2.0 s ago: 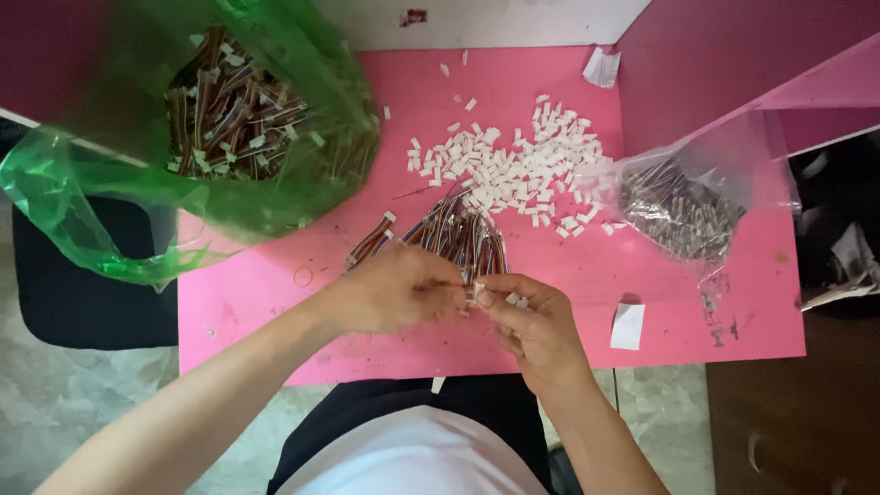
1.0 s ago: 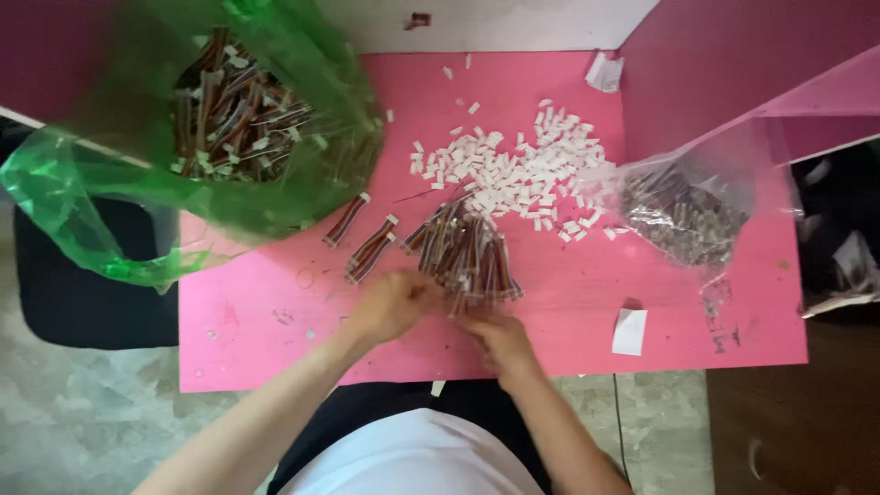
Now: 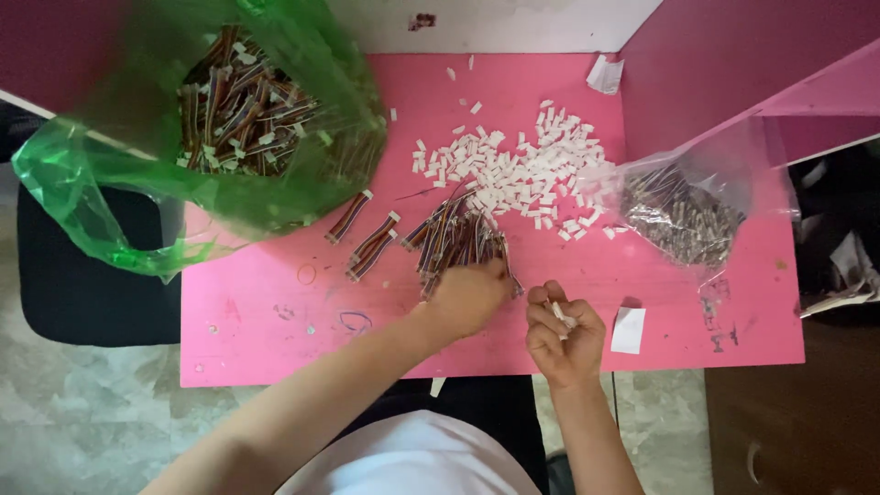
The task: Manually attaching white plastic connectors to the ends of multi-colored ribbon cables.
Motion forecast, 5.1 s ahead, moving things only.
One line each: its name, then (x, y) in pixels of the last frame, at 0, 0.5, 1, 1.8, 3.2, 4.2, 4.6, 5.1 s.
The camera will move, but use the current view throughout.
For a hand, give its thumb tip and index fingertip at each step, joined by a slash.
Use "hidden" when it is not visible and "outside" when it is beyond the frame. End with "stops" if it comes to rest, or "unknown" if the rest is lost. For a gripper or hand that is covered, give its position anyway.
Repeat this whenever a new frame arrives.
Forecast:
multi-colored ribbon cable: hidden (506, 258) (489, 264) (455, 323) (436, 317) (443, 315) (444, 311) (435, 320)
handful of white plastic connectors: (562, 319) hidden hidden (526, 309) (553, 321) (540, 311) (540, 309) (532, 309)
left hand: (495, 299)/(498, 292) (509, 243)/(507, 238) (496, 243)/(513, 249) (490, 299)/(506, 305) (476, 313)/(477, 329) (475, 321)/(474, 326) (474, 318)/(473, 325) (468, 308)/(471, 327)
right hand: (567, 305)/(556, 288) (513, 298)/(501, 298) (496, 306)/(492, 315) (536, 279)/(495, 265) (518, 310)/(503, 294) (505, 313)/(495, 301) (501, 315)/(492, 305) (496, 311)/(490, 299)

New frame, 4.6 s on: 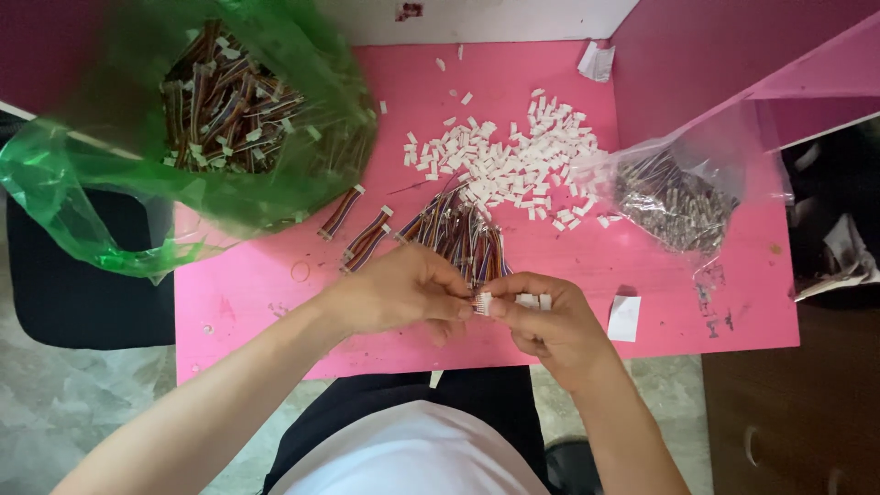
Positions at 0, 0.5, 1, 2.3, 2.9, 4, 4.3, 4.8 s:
multi-colored ribbon cable: (437, 307) (428, 316) (442, 297) (440, 290) (454, 282) (454, 289) (454, 283) (352, 215)
handful of white plastic connectors: (533, 302) (525, 303) (510, 300) (516, 310) (519, 311) (509, 295) (506, 294) hidden
white plastic connector: (483, 302) (478, 300) (468, 296) (477, 288) (480, 285) (468, 286) (466, 282) (365, 200)
left hand: (467, 312)/(466, 320) (461, 303)/(464, 322) (449, 305)/(444, 317) (455, 304)/(454, 292) (450, 304)/(450, 299) (452, 301)/(450, 291) (451, 301)/(450, 293) (359, 224)/(353, 209)
right hand: (494, 309)/(485, 299) (490, 305)/(483, 293) (470, 306)/(467, 293) (488, 293)/(483, 281) (489, 289)/(481, 279) (474, 297)/(471, 283) (471, 292)/(468, 279) (505, 283)/(512, 278)

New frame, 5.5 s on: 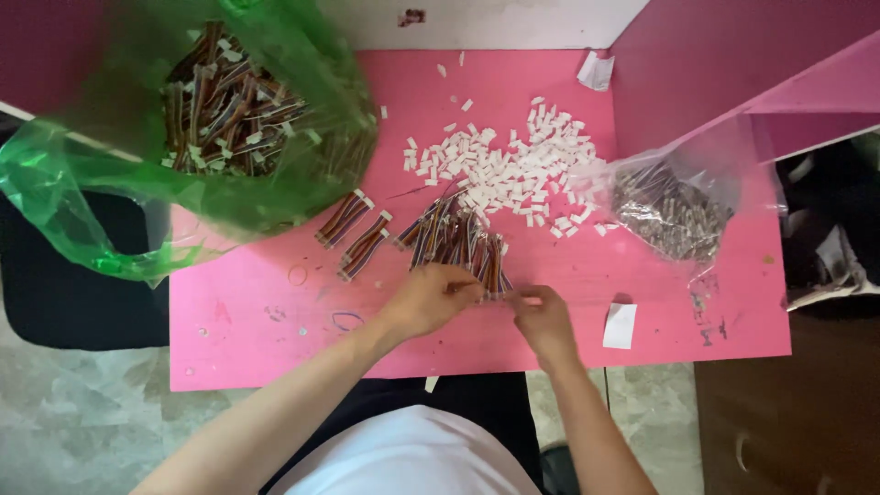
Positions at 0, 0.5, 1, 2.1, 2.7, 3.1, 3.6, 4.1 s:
multi-colored ribbon cable: hidden hidden (503, 269) (475, 313) (468, 323) (466, 325) (437, 311) (433, 325)
handful of white plastic connectors: hidden hidden hidden (554, 288) (558, 295) (554, 286) (518, 306) (504, 322)
left hand: (476, 292)/(470, 294) (477, 294)/(472, 303) (486, 293)/(491, 295) (496, 303)/(501, 314) (490, 307)/(494, 321) (493, 303)/(499, 320) (466, 287)/(481, 285) (467, 308)/(479, 317)
right hand: (511, 296)/(511, 296) (505, 295)/(504, 296) (514, 293)/(507, 299) (507, 266)/(501, 273) (513, 280)/(513, 296) (510, 266)/(486, 271) (526, 275)/(483, 255) (495, 282)/(476, 284)

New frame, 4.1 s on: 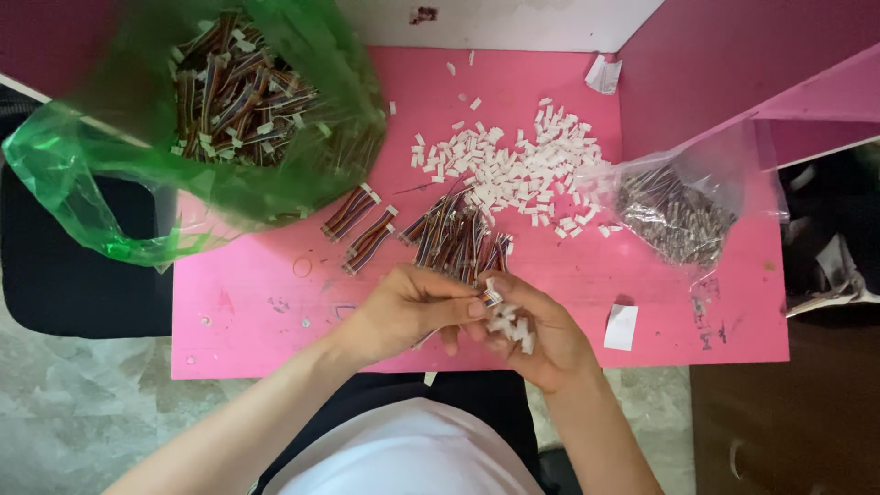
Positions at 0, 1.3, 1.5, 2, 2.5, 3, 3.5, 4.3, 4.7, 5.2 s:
multi-colored ribbon cable: (440, 323) (427, 319) (427, 318) (422, 316) (422, 316) (423, 319) (425, 319) (446, 296) (443, 289) (415, 273)
handful of white plastic connectors: (510, 322) (542, 336) (544, 336) (542, 337) (540, 338) (540, 340) (542, 342) (513, 309) (519, 310) hidden
white plastic connector: hidden (488, 311) (489, 310) (484, 305) (482, 307) (487, 311) (488, 310) (472, 295) (476, 297) (446, 271)
left hand: (475, 308)/(486, 317) (462, 320)/(457, 330) (462, 317)/(460, 328) (462, 313)/(457, 326) (461, 315)/(460, 326) (462, 318)/(465, 327) (465, 318)/(465, 329) (459, 310)/(449, 325) (447, 308)/(442, 313) (420, 274)/(419, 279)
right hand: (502, 282)/(483, 284) (502, 313)/(491, 302) (504, 311)/(491, 301) (498, 310)/(487, 298) (497, 310)/(485, 298) (499, 313)/(488, 302) (500, 310)/(489, 299) (473, 308)/(471, 297) (478, 307)/(475, 294) (487, 288)/(484, 286)

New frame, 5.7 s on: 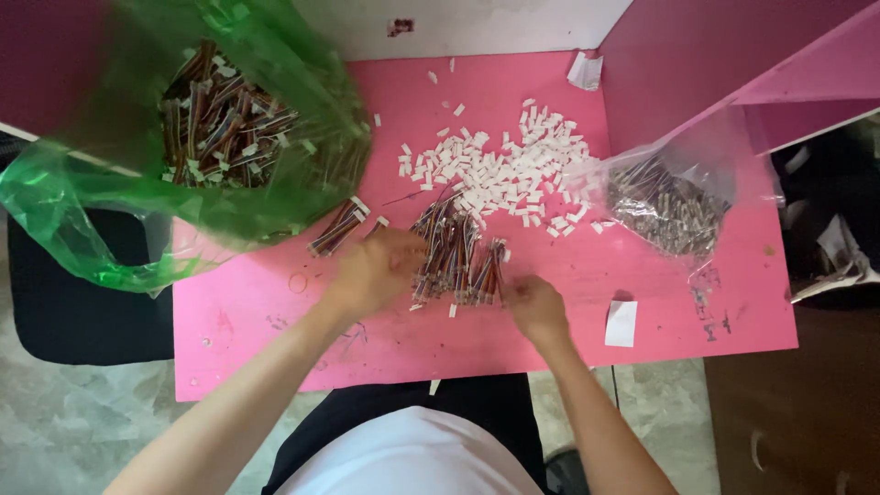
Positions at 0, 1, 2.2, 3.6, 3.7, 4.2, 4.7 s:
multi-colored ribbon cable: hidden (480, 259) (465, 318) (459, 313) (459, 314) (429, 319) (446, 309)
handful of white plastic connectors: hidden (521, 313) hidden (537, 330) (534, 338) (547, 342) (549, 343)
white plastic connector: hidden hidden hidden (505, 311) (507, 315) (495, 307) (487, 302)
left hand: (423, 259)/(424, 247) (488, 282)/(496, 291) (493, 288)/(502, 306) (483, 311)/(494, 323) (486, 317)/(493, 334) (475, 313)/(469, 329) (473, 313)/(466, 327)
right hand: (509, 288)/(521, 285) (486, 307)/(480, 306) (512, 269)/(495, 268) (508, 306)/(487, 279) (508, 301)/(490, 283) (513, 310)/(494, 298) (507, 307)/(494, 295)

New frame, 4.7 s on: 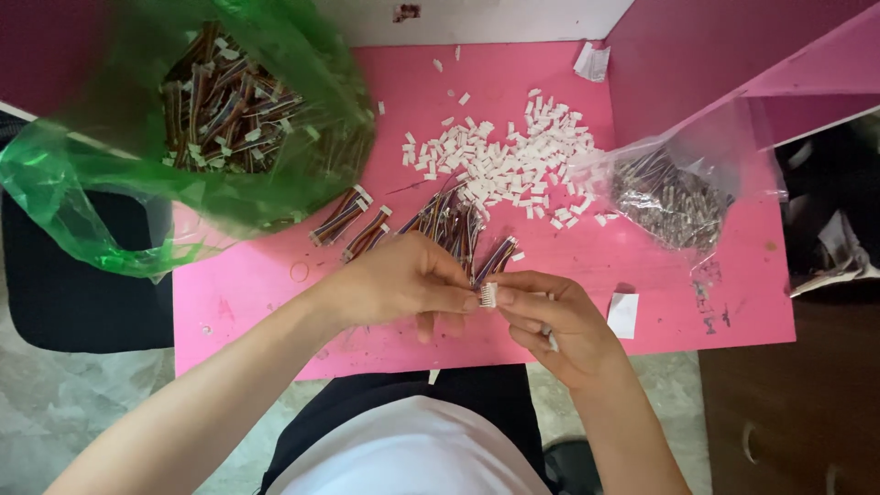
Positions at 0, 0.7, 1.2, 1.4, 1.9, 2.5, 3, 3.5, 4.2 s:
multi-colored ribbon cable: (447, 301) (456, 281) (450, 285) (449, 290) (464, 274) (469, 278) (472, 277) (470, 268) (467, 277)
handful of white plastic connectors: (550, 336) (530, 296) (521, 294) (514, 301) (521, 291) stops
white plastic connector: (488, 294) (486, 281) (480, 282) (474, 289) (482, 277) (481, 275) (486, 277) (503, 279) (482, 280)
left hand: (475, 305)/(467, 319) (467, 291)/(452, 305) (462, 291)/(449, 299) (459, 294)/(453, 299) (461, 286)/(459, 276) (466, 289)/(468, 264) (453, 299)/(463, 277) (437, 280)/(445, 261) (452, 286)/(457, 268)
right hand: (508, 299)/(495, 286) (492, 289)/(490, 279) (485, 291)/(480, 280) (476, 296)/(472, 283) (491, 283)/(486, 270) (490, 282)/(484, 271) (493, 285)/(486, 274) (504, 285)/(497, 277) (490, 288)/(484, 274)

